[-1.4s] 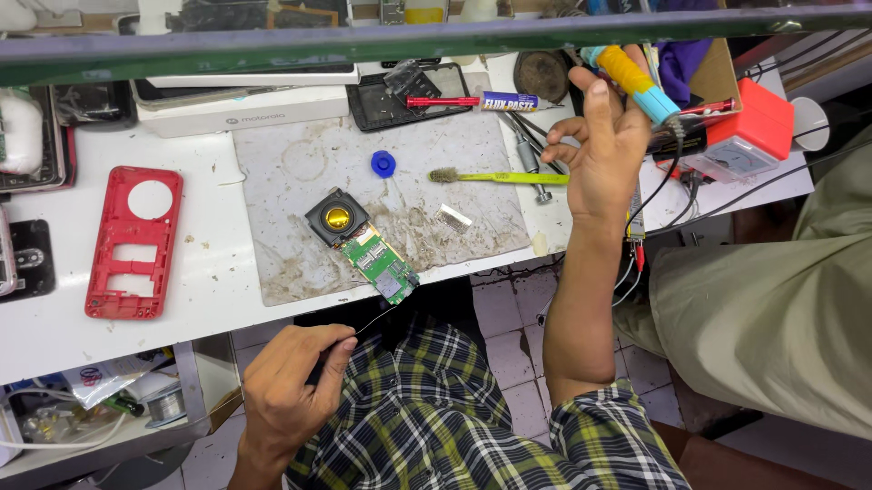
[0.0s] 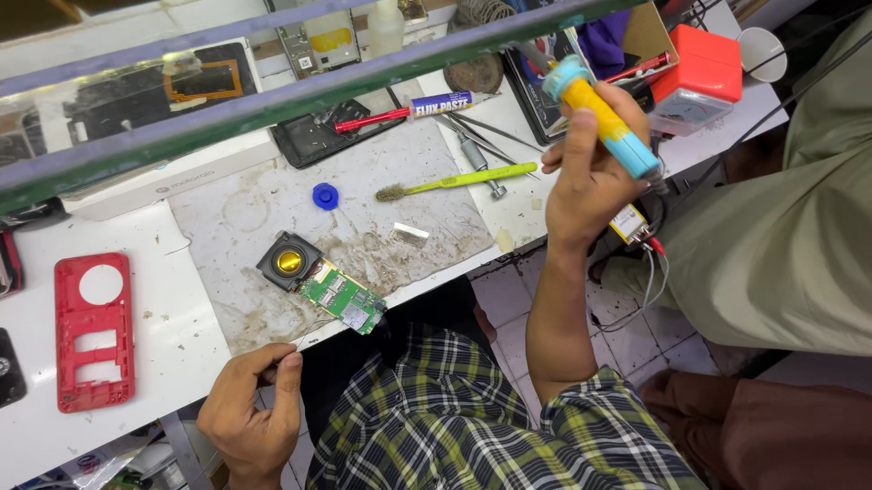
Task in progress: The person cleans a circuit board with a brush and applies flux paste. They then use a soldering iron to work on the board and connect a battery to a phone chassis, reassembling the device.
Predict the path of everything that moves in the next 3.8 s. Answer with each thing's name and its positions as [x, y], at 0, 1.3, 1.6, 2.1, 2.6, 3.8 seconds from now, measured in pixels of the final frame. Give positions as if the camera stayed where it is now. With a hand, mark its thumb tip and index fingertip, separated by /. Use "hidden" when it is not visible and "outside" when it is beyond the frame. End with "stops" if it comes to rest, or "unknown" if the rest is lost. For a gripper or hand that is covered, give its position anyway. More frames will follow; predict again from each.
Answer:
blue and yellow soldering iron: [599, 116] [522, 88] stops
flat yellow-edged phone battery: [627, 222] [621, 185] [672, 212] [500, 329] [397, 370] [388, 400]
grey test lead with red alligator clip: [659, 267] [594, 283] [643, 312] [556, 310] [466, 353] [425, 324]
left hand: [293, 351]/[284, 348] [282, 373]/[278, 371] [288, 372]/[283, 371] [382, 414]/[360, 377] [389, 383]/[395, 374] [415, 431]/[421, 411]
right hand: [588, 113]/[603, 87] [599, 214]/[624, 205] [669, 250]/[676, 219] [502, 366]/[498, 327] [452, 385]/[449, 326] [462, 399]/[454, 368]

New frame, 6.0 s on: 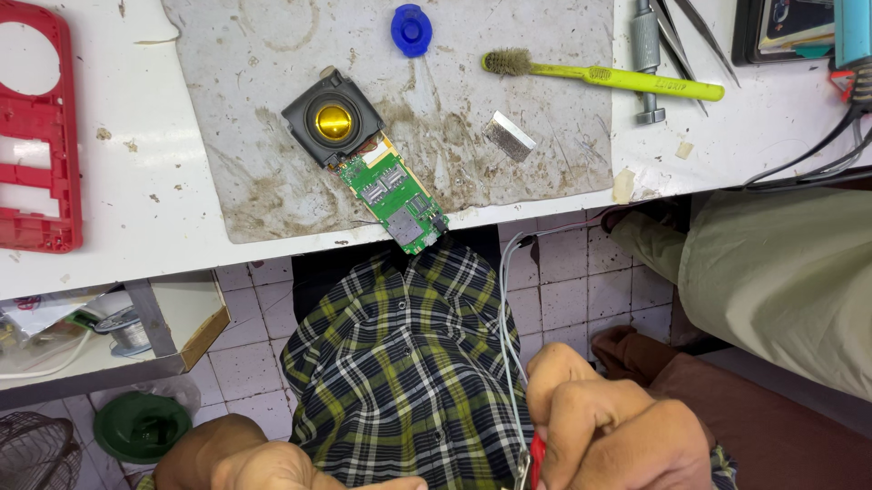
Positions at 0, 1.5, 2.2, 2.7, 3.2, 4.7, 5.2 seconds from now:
flat yellow-edged phone battery: hidden [438, 404] outside outside outside [418, 351] [411, 330]
grey test lead with red alligator clip: [515, 402] [521, 315] [538, 314] [545, 322] [551, 328] [537, 241] hidden
left hand: [384, 474]/[407, 482] [443, 419]/[453, 407] outside/[411, 488] outside outside [423, 364]/[411, 347] [410, 351]/[381, 300]
right hand: outside [537, 310]/[542, 310] [550, 325]/[564, 312] [561, 328]/[568, 319] [563, 355]/[574, 332] [524, 308]/[567, 253] unknown

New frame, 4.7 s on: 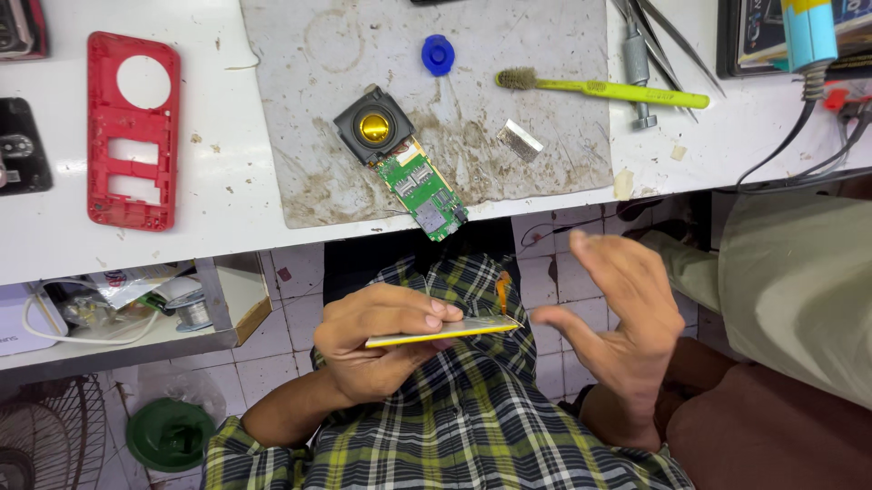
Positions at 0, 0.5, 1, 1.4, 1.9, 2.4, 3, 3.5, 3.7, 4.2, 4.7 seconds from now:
flat yellow-edged phone battery: [441, 331] [435, 315] [414, 320] [383, 176] [510, 136] [490, 138] [463, 154] [465, 157] [467, 154] [464, 161] [465, 166]
black smartphone with open back: hidden hidden hidden [379, 127] [361, 134] [383, 153] [402, 192] [398, 189] [394, 187] stops
left hand: [446, 344]/[435, 326] [434, 334]/[409, 288] [411, 333]/[408, 312] [386, 196]/[387, 174] [388, 181]/[377, 122] [394, 170]/[256, 61] [412, 207]/[339, 87] [411, 190]/[338, 73] [404, 189]/[332, 71] stops

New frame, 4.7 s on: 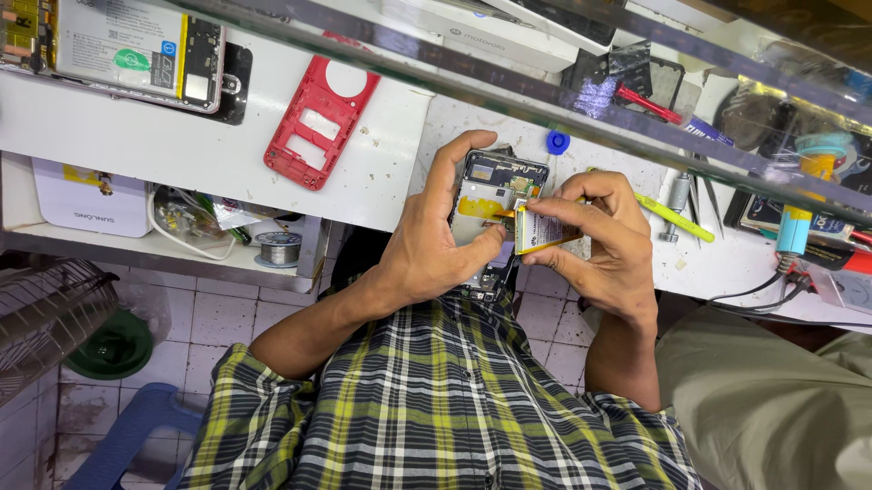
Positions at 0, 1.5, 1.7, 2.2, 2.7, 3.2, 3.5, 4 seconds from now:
flat yellow-edged phone battery: [548, 229] [549, 251] [547, 249] [543, 249] [532, 262] [540, 266] [563, 274] [578, 269]
left hand: [497, 231]/[486, 131] [502, 253]/[493, 151] [502, 254]/[493, 152] [503, 248]/[494, 153] [502, 245]/[493, 173] [513, 260]/[494, 177] [509, 243]/[489, 155] [509, 247]/[490, 158]
right hand: [527, 267]/[538, 207] [536, 284]/[546, 228] [533, 283]/[545, 227] [527, 281]/[543, 227] [519, 285]/[549, 235] [514, 278]/[562, 243] [525, 283]/[584, 252] [563, 279]/[575, 248]

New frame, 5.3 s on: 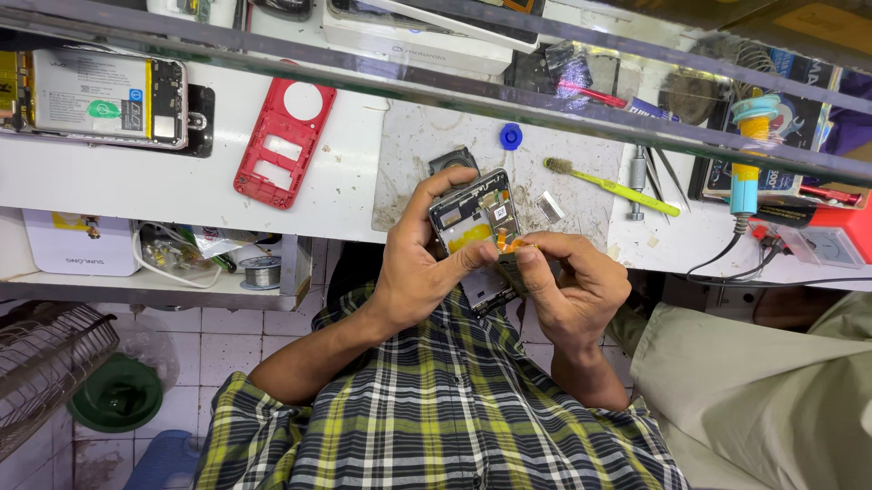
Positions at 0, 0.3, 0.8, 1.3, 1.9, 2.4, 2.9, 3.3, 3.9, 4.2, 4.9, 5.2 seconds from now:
flat yellow-edged phone battery: [518, 269] [526, 268] [517, 257] [512, 252] [479, 267] [470, 249] [489, 242] [477, 238] [476, 247] [472, 249] [472, 254] [467, 254]
black smartphone with open back: [484, 240] [476, 240] [480, 239] [480, 231] [488, 233] [480, 229] [492, 222] [485, 222] [484, 234] [476, 231] [484, 240] [480, 242]
left hand: [493, 250]/[470, 176] [483, 239]/[467, 170] [493, 244]/[475, 171] [485, 246]/[480, 182] [478, 247]/[490, 203] [464, 217]/[472, 197] [471, 241]/[476, 196] [464, 230]/[470, 198] [464, 225]/[463, 208] [467, 227]/[456, 191] [481, 256]/[460, 208] [484, 258]/[460, 215]
right hand: [528, 249]/[533, 237] [545, 249]/[551, 230] [544, 252]/[541, 236] [526, 237]/[539, 210] [488, 247]/[499, 215] [459, 285]/[491, 255] [481, 277]/[504, 245] [477, 282]/[505, 236] [500, 285]/[529, 232] [491, 283]/[523, 226] [500, 251]/[542, 213] [500, 249]/[528, 211]

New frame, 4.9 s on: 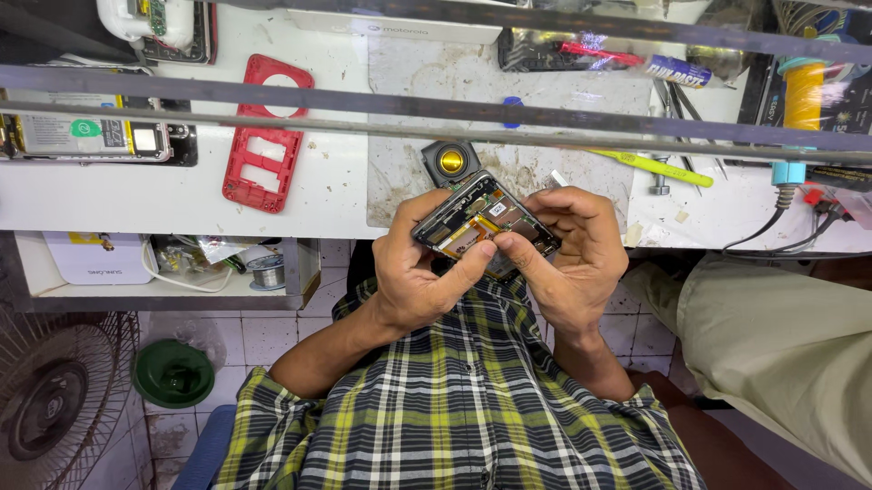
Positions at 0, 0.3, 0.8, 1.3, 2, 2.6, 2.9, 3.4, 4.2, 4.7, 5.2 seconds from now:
flat yellow-edged phone battery: [474, 245] [469, 244] [473, 245] [499, 239] [490, 232] hidden hidden hidden hidden hidden hidden
black smartphone with open back: [486, 229] [482, 231] [484, 233] [500, 218] [497, 218] [469, 241] [477, 306] [495, 328] [496, 311] [498, 309] [496, 317]
left hand: [484, 247]/[457, 197] [487, 248]/[457, 204] [491, 247]/[467, 206] [499, 265]/[476, 169] [484, 251]/[476, 181] [456, 244]/[446, 221] [459, 309]/[449, 274] [466, 311]/[465, 279] [481, 303]/[467, 268] stops
right hand: [506, 238]/[549, 195] [506, 236]/[534, 193] [506, 231]/[513, 210] [519, 218]/[524, 184] [520, 227]/[560, 193] [512, 258]/[547, 261] [534, 321]/[554, 322] [543, 363]/[554, 365] [557, 342]/[566, 344] [557, 340]/[566, 345] [555, 349]/[573, 356]

